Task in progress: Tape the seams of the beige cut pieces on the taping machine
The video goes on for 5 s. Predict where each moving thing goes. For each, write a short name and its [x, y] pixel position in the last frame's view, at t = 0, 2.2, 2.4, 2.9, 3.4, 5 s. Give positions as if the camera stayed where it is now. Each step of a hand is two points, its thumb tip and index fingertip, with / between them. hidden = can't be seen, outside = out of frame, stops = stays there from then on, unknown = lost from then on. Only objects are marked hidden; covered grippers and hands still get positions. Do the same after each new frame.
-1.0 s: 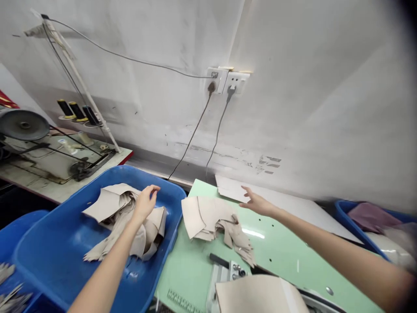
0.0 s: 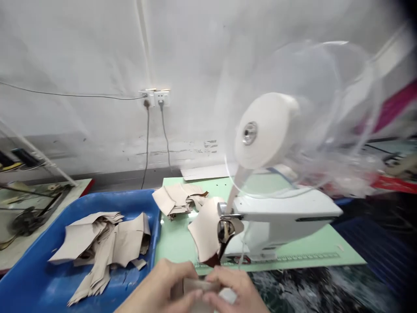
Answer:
beige cut piece: [206, 228] [204, 176] [202, 176] [204, 155] [189, 188] [178, 197]
beige cut piece: [199, 293] [207, 213] stops
right hand: [203, 295]/[203, 288] [216, 186]/[225, 190] [214, 188]/[221, 191] [211, 165]/[204, 152] [218, 175]/[215, 181] [230, 247]/[234, 261]

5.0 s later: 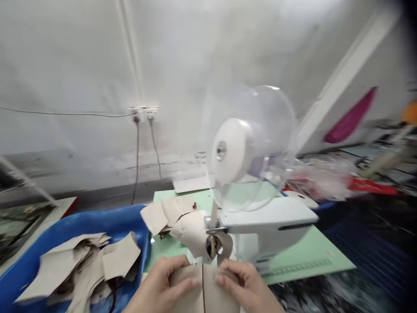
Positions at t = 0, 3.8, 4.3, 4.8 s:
beige cut piece: [203, 291] [201, 239] stops
beige cut piece: hidden outside outside [226, 309]
left hand: [198, 279]/[193, 286] [156, 282]/[164, 272] unknown
right hand: [218, 263]/[224, 278] [206, 299]/[197, 279] outside [227, 282]/[243, 298]

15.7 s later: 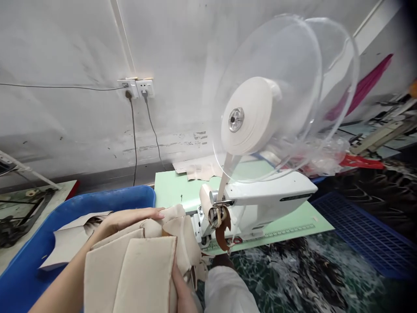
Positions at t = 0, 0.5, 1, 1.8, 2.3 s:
stack of beige cut pieces: [140, 263] [161, 245] [163, 239] [157, 239] [156, 234]
right hand: [171, 254]/[160, 252] [166, 243]/[166, 245] [168, 248]/[164, 256] [137, 251]/[132, 254] [202, 292]/[193, 298]

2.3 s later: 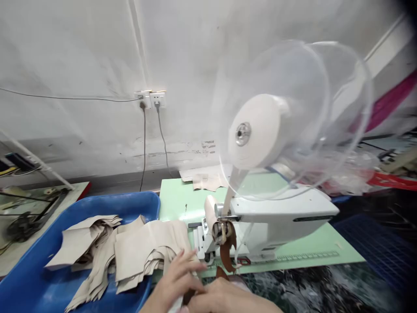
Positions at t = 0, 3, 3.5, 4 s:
beige cut piece: [212, 216] [205, 171] [191, 176] [212, 182]
beige cut piece: [181, 304] [217, 213] stops
left hand: [176, 291]/[185, 277] [210, 159]/[214, 164] [187, 176]/[182, 174] [192, 182]/[195, 183]
right hand: outside [212, 179]/[210, 178] [209, 175]/[209, 176] [236, 172]/[240, 173]

